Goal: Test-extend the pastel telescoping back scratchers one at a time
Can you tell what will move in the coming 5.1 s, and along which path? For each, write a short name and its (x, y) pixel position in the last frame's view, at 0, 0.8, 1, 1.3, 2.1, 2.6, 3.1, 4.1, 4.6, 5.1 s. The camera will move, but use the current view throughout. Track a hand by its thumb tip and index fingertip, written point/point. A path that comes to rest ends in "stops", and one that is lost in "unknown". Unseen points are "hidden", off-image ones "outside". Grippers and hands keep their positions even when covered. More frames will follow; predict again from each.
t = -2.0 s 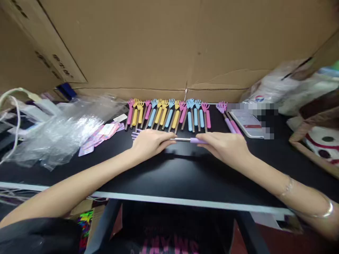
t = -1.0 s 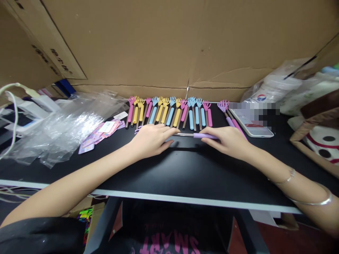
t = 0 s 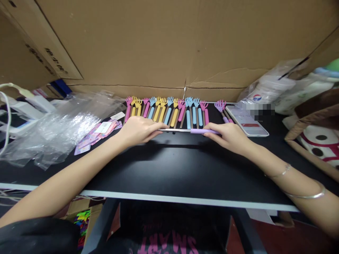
purple telescoping back scratcher: (180, 131) (180, 133) (180, 133) (181, 135) (181, 133) (182, 135) (182, 134) (180, 136) (180, 138) (178, 134)
left hand: (162, 130)/(163, 128) (164, 132)/(166, 129) (165, 132)/(166, 129) (165, 132)/(168, 130) (166, 133)/(168, 131) (169, 138)/(170, 139) (169, 135)/(170, 131) (168, 136)/(169, 133) (168, 138)/(170, 138) (168, 133)/(164, 134)
right hand: (204, 133)/(204, 134) (203, 134)/(206, 140) (200, 136)/(204, 143) (201, 137)/(206, 146) (204, 134)/(205, 133) (205, 135)/(207, 130) (203, 134)/(204, 134) (199, 138)/(203, 142) (200, 140)/(208, 138) (198, 137)/(203, 138)

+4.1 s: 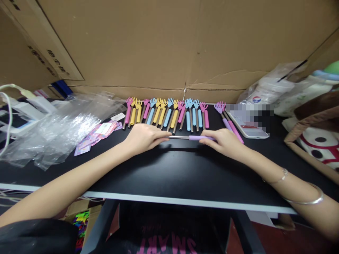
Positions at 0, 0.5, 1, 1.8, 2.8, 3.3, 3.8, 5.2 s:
left hand: (167, 138)/(169, 135) (168, 140)/(170, 139) (168, 134)/(164, 135) (173, 141)/(168, 140) (175, 141)/(168, 147) (168, 141)/(163, 139) (164, 137)/(158, 137) (165, 140)/(159, 141)
right hand: (198, 140)/(203, 143) (199, 141)/(208, 140) (198, 139)/(203, 139) (192, 144)/(197, 146) (194, 144)/(203, 141) (198, 139)/(206, 137) (201, 138)/(207, 137) (197, 141)/(204, 148)

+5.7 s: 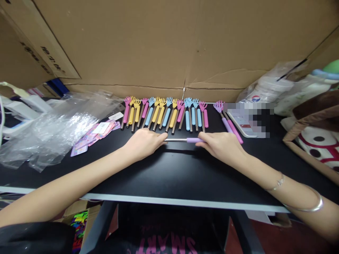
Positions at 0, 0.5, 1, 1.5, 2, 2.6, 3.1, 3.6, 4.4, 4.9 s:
purple telescoping back scratcher: (177, 140) (178, 139) (176, 132) (176, 132) (177, 134) (178, 138) (179, 133) (183, 131) (183, 133) (184, 135)
left hand: (163, 142)/(158, 141) (165, 140)/(158, 140) (164, 132)/(159, 131) (165, 132)/(159, 132) (164, 134)/(156, 136) (166, 139)/(161, 141) (164, 134)/(159, 132) (163, 132)/(157, 134) (163, 132)/(159, 133) (163, 135)/(163, 133)
right hand: (196, 142)/(204, 143) (195, 141)/(203, 140) (202, 136)/(202, 136) (202, 136)/(200, 134) (201, 136)/(199, 132) (201, 137)/(201, 133) (204, 134)/(203, 129) (207, 132)/(204, 129) (203, 135)/(204, 136) (203, 138)/(204, 137)

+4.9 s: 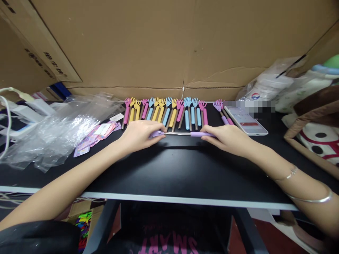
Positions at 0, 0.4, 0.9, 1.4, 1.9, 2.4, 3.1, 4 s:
left hand: (163, 134)/(162, 132) (157, 137)/(160, 131) (157, 140)/(158, 135) (155, 143)/(157, 136) (151, 142)/(152, 136) stops
right hand: (202, 136)/(203, 136) (207, 137)/(207, 135) (208, 143)/(209, 141) (208, 142)/(210, 139) (210, 142)/(214, 141) (209, 143)/(214, 142) (206, 146)/(215, 143) (206, 145)/(214, 142)

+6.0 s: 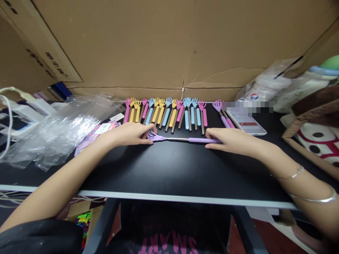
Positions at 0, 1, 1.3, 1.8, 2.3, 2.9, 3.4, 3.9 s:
left hand: (152, 141)/(153, 135) (152, 141)/(153, 134) (152, 142)/(153, 134) (151, 141)/(153, 134) (153, 142)/(154, 134) (154, 143)/(155, 134) (157, 141)/(161, 133) (170, 144)/(169, 140)
right hand: (206, 146)/(214, 142) (205, 145)/(213, 143) (204, 147)/(211, 142) (204, 147)/(213, 142) (204, 147)/(213, 143) (206, 145)/(213, 143) (204, 140)/(201, 141) (192, 145)/(192, 143)

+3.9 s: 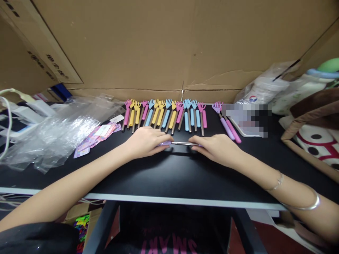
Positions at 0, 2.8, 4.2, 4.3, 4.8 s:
purple telescoping back scratcher: (186, 144) (190, 119) (189, 123) (188, 124) (186, 131)
right hand: (192, 147)/(192, 144) (269, 129)/(268, 128) (268, 129)/(267, 128) (266, 129)/(264, 128) (237, 136)/(237, 135)

